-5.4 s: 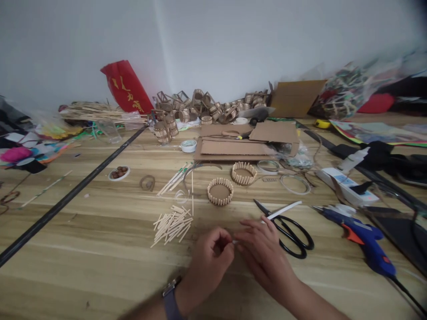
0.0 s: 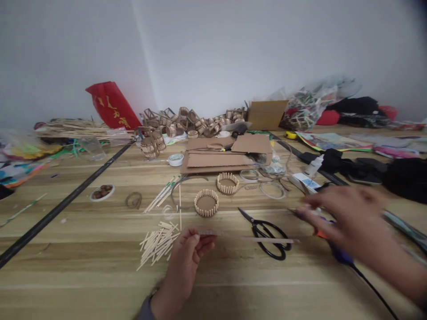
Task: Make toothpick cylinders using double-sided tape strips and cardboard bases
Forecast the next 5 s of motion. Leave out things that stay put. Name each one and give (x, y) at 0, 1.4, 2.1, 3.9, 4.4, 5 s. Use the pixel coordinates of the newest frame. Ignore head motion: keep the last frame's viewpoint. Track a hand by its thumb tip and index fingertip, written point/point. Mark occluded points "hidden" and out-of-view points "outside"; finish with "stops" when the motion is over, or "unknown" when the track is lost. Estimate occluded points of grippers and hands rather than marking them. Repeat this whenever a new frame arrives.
cardboard strip with double-sided tape: (250, 239) (255, 198) (264, 198) (254, 253) (254, 259) (253, 258)
toothpick cylinder with cardboard base: (228, 183) (224, 183) (229, 187) (219, 244) stops
left hand: (201, 234)/(198, 236) (205, 234)/(206, 230) (211, 232)/(212, 223) (224, 276)/(223, 250) (232, 287)/(227, 256) (224, 269)/(225, 261)
right hand: (305, 210)/(306, 207) (227, 192)/(235, 194) (234, 188)/(240, 192) (262, 247)/(267, 257) (253, 255)/(254, 265) (251, 253)/(251, 260)

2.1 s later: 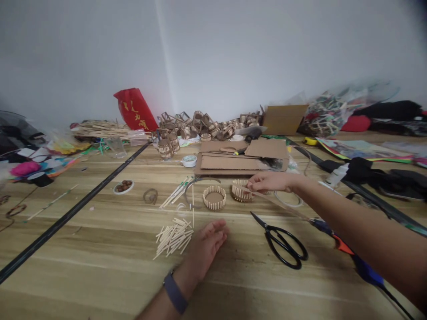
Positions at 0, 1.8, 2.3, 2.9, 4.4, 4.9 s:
cardboard strip with double-sided tape: (280, 204) (268, 258) (267, 265) (267, 263) (263, 253) (268, 252)
toothpick cylinder with cardboard base: (242, 190) (231, 245) stops
left hand: (225, 232)/(225, 223) (236, 277)/(235, 251) (244, 289)/(239, 258) (236, 270)/(238, 263) (236, 266)/(241, 264) (249, 271)/(238, 256)
right hand: (248, 192)/(254, 196) (277, 253)/(282, 264) (267, 261)/(268, 271) (264, 258)/(264, 265) (258, 248)/(260, 255) (257, 244)/(262, 252)

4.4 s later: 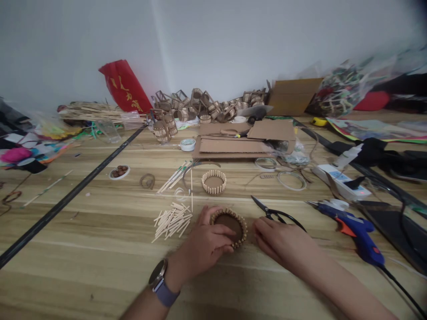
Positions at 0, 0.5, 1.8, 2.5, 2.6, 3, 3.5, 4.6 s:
cardboard strip with double-sided tape: (264, 236) (269, 235) (274, 236) (283, 227) (282, 225) (273, 234) (254, 243) hidden
left hand: (235, 249)/(241, 247) (249, 254)/(238, 239) (243, 237)/(244, 247) (239, 248)/(241, 252) (239, 249)/(241, 253) (238, 252)/(238, 255) (244, 257)/(240, 249) (249, 246)/(240, 242)
right hand: (258, 231)/(260, 238) (258, 228)/(262, 235) (250, 236)/(252, 245) (256, 240)/(252, 245) (257, 238)/(253, 242) (257, 235)/(254, 236) (259, 238)/(259, 245) (253, 235)/(252, 242)

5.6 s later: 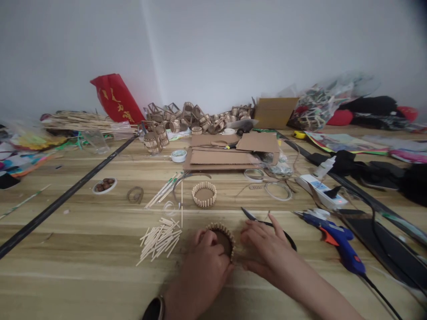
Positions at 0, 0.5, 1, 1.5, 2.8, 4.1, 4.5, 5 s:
left hand: (234, 266)/(229, 267) (235, 265)/(232, 260) (234, 259)/(232, 265) (234, 260)/(233, 261) (232, 266)/(228, 260) (229, 258)/(235, 260) (225, 268)/(227, 272) (239, 267)/(233, 265)
right hand: (245, 260)/(242, 248) (247, 253)/(245, 258) (246, 250)/(245, 255) (241, 256)/(241, 261) (247, 255)/(244, 259) (246, 270)/(236, 253) (251, 272)/(242, 252) (244, 259)/(240, 261)

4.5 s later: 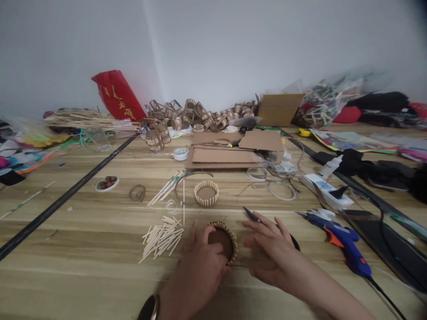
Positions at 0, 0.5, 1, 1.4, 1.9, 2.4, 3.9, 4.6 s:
toothpick cylinder with cardboard base: (220, 244) (219, 243) (220, 244) (219, 247) (217, 247) (218, 245) (212, 247) (212, 246)
left hand: (227, 267)/(229, 272) (241, 267)/(235, 265) (239, 260)/(239, 259) (237, 275)/(232, 272) (234, 283)/(225, 272) (241, 278)/(230, 265) (232, 272)/(225, 266) (237, 273)/(225, 254)
right hand: (254, 272)/(245, 252) (246, 259)/(243, 261) (244, 261)/(243, 254) (247, 280)/(238, 262) (249, 278)/(248, 259) (248, 262)/(253, 263) (251, 251)/(252, 251) (238, 235)/(235, 236)

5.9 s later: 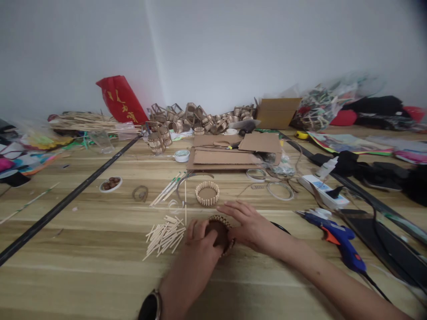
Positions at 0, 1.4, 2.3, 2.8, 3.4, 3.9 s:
toothpick cylinder with cardboard base: (218, 236) (227, 240) (231, 249) (229, 248) (231, 242) (230, 244)
left hand: (219, 250)/(224, 246) (227, 262)/(230, 263) (231, 269)/(231, 269) (229, 268)/(230, 270) (222, 256)/(226, 252) (225, 262)/(229, 261)
right hand: (234, 239)/(230, 242) (242, 271)/(228, 255) (242, 262)/(242, 263) (240, 268)/(241, 265) (241, 263)/(240, 262) (239, 263)/(239, 265)

